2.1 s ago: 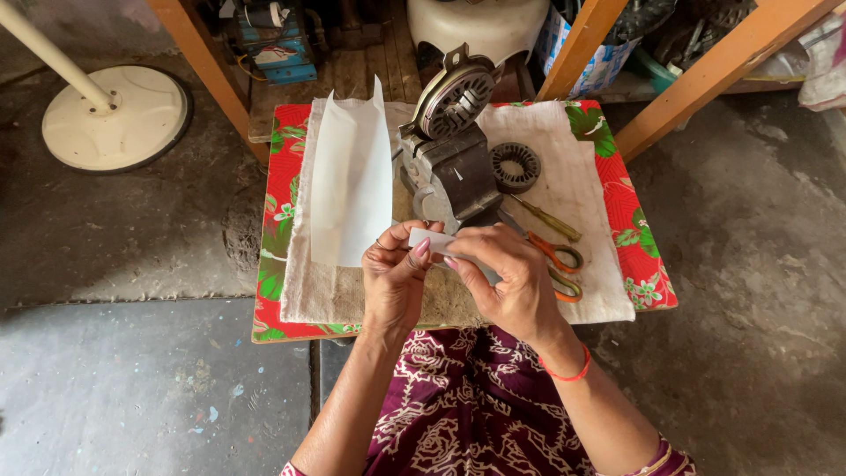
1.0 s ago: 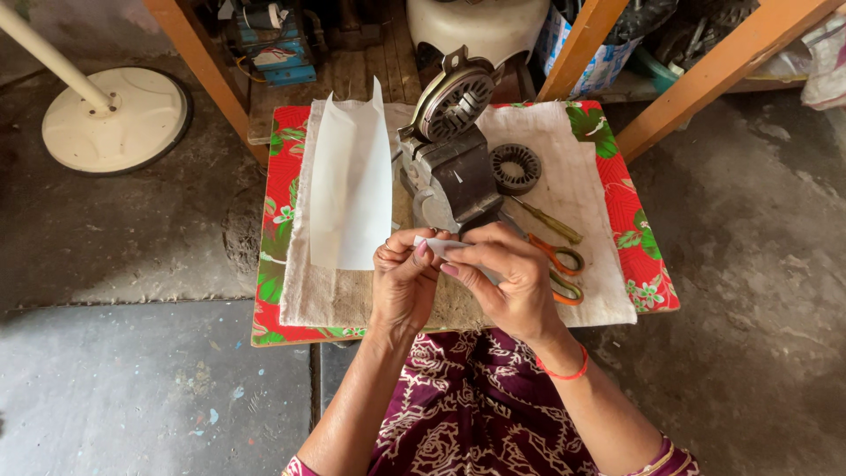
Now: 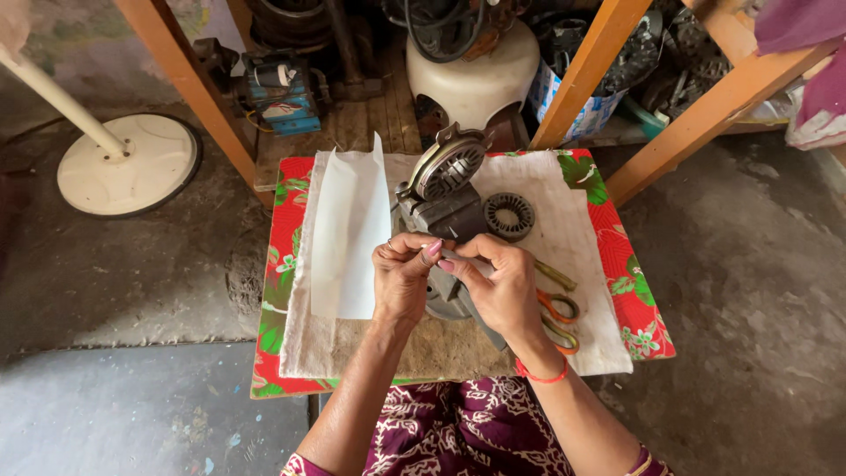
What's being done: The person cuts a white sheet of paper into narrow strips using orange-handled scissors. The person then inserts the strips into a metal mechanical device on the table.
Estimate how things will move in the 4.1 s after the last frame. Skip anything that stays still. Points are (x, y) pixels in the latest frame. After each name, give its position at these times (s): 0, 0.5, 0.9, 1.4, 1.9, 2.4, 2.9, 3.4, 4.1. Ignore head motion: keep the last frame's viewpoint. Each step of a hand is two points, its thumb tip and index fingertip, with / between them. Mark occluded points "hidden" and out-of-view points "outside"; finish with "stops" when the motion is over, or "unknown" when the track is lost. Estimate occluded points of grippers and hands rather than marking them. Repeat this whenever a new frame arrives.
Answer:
narrow white paper strip: (460, 259) (459, 207) (458, 194) (459, 194) (461, 194) (455, 191) (453, 191) (456, 198) (453, 192)
left hand: (438, 247)/(436, 243) (436, 232)/(422, 219) (423, 246)/(401, 220) (426, 243)/(411, 227) stops
right hand: (443, 259)/(453, 259) (461, 211)/(470, 213) (459, 198)/(470, 201) (458, 196)/(469, 198) (462, 199)/(467, 195) (457, 193)/(461, 197) (453, 192)/(456, 194) (442, 201)/(456, 189) (453, 195)/(460, 195)

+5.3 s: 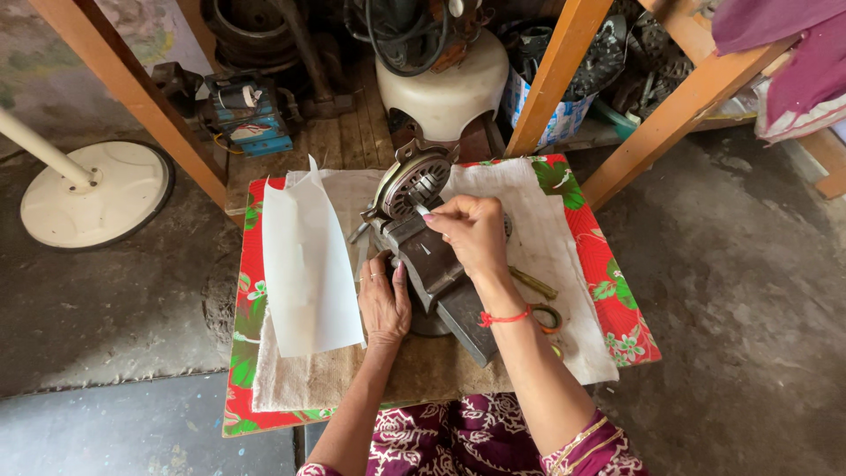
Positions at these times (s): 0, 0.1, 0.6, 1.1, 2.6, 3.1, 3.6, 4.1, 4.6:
narrow white paper strip: (424, 212) (423, 212) (429, 214) (422, 210) (423, 214) (423, 215) (432, 218) (435, 227) (429, 227)
left hand: (399, 263)/(388, 251) (399, 263)/(387, 252) (399, 242)/(362, 190) (408, 216)/(398, 202) (410, 218)/(397, 211) (409, 220)/(400, 215) (410, 220)/(403, 209) (410, 220)/(402, 209) (406, 219)/(394, 208)

